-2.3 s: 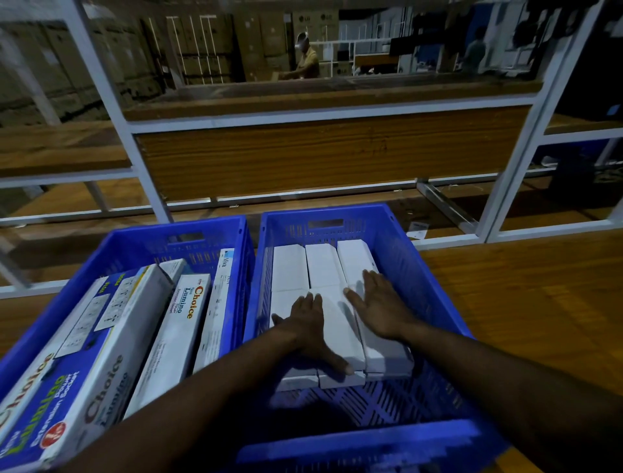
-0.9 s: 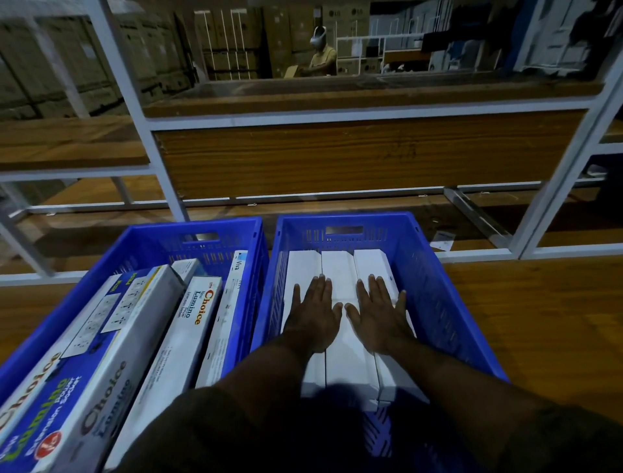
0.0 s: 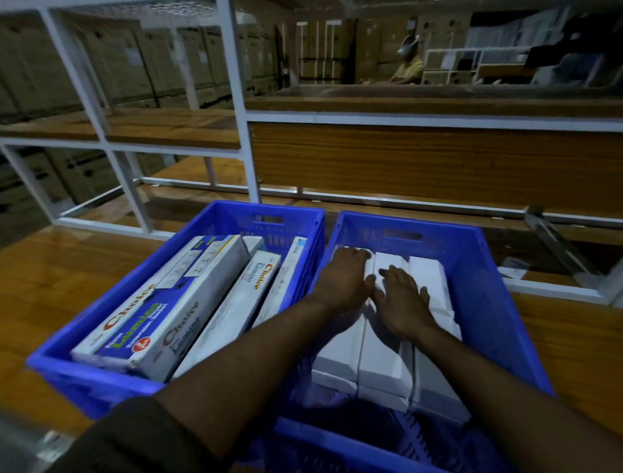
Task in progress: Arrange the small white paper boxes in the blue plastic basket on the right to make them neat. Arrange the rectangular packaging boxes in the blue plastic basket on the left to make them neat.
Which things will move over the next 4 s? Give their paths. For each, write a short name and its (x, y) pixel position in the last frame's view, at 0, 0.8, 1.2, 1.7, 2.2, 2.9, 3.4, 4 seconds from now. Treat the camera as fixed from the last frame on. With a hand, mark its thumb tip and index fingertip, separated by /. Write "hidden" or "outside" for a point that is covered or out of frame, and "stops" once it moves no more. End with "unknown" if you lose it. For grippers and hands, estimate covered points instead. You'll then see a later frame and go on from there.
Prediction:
large white and blue Choice Lumino extension board box: (165, 304) (184, 303) (175, 303) (167, 314) (170, 270) (161, 234) (156, 240) (178, 243)
white and blue Choice Lumino power socket box: (232, 310) (216, 317) (222, 323) (229, 320) (249, 282) (241, 245) (224, 247) (252, 250)
left hand: (373, 273)/(368, 251) (217, 273)/(185, 248) (198, 263)/(195, 251) (206, 305)/(195, 255) (201, 249)/(181, 211) (183, 205)/(168, 183) (178, 209)/(169, 202) (182, 207)/(174, 199)
right hand: (371, 283)/(378, 268) (226, 269)/(253, 249) (204, 302)/(263, 272) (206, 305)/(255, 261) (243, 251)/(282, 229) (262, 219)/(285, 213) (247, 217)/(267, 215) (262, 214)/(287, 205)

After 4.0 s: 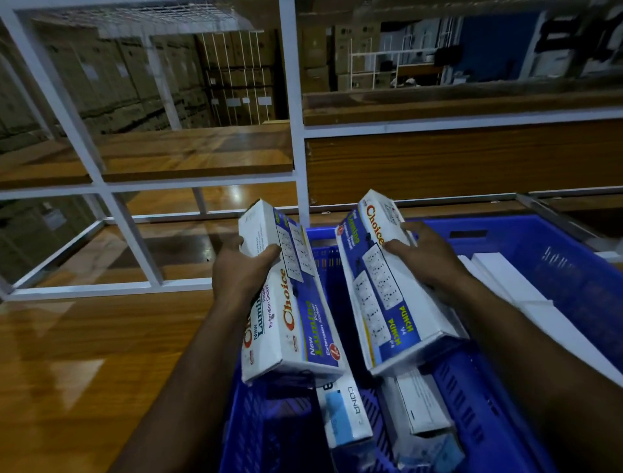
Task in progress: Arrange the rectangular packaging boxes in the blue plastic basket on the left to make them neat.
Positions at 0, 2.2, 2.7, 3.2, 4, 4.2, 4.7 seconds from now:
large white and blue Choice Lumino extension board box: (287, 295) hidden hidden (294, 386) (257, 292) (255, 306) (271, 300)
white and blue Choice Lumino power socket box: (394, 285) hidden hidden (293, 270) (309, 294) (317, 297) (328, 291)
long white and light blue Viva Cona box: (343, 405) hidden (370, 353) (370, 351) (382, 419) stops

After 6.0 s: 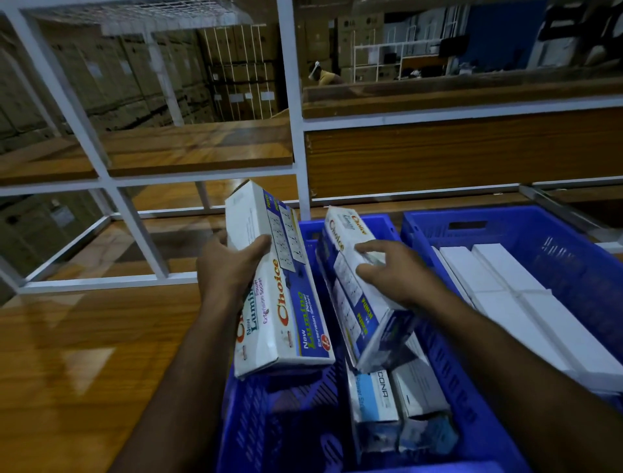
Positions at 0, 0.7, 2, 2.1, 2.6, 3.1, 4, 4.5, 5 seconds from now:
large white and blue Choice Lumino extension board box: (275, 281) (251, 278) (284, 316) (283, 316) (283, 302) stops
white and blue Choice Lumino power socket box: (362, 288) (331, 320) (323, 303) (316, 303) (321, 299) stops
left hand: (269, 240)/(247, 238) (245, 232)/(225, 235) (310, 293)/(294, 287) (314, 297)/(297, 282) (300, 376)/(314, 294) (328, 374)/(324, 297) (328, 294)/(320, 270) (329, 293)/(323, 272) (356, 302)/(348, 282)
right hand: (358, 264)/(357, 240) (314, 312)/(317, 291) (299, 336)/(324, 288) (290, 355)/(321, 292) (325, 365)/(324, 292) (346, 374)/(351, 294) (333, 296)/(349, 278) (337, 298)/(352, 286) (361, 294)/(369, 269)

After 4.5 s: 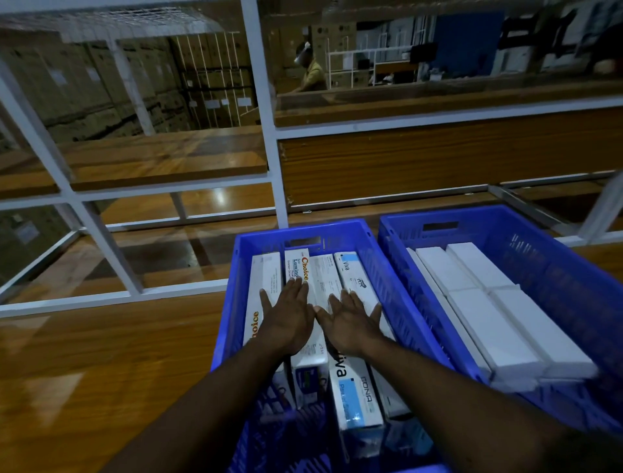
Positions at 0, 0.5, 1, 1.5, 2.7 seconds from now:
left hand: (309, 300)/(303, 279) (336, 308)/(328, 288) (361, 317)/(352, 286) (456, 306)/(441, 263) (472, 271)/(462, 260)
right hand: (317, 305)/(332, 292) (340, 300)/(348, 274) (372, 304)/(387, 273) (447, 286)/(459, 266) (474, 286)/(476, 269)

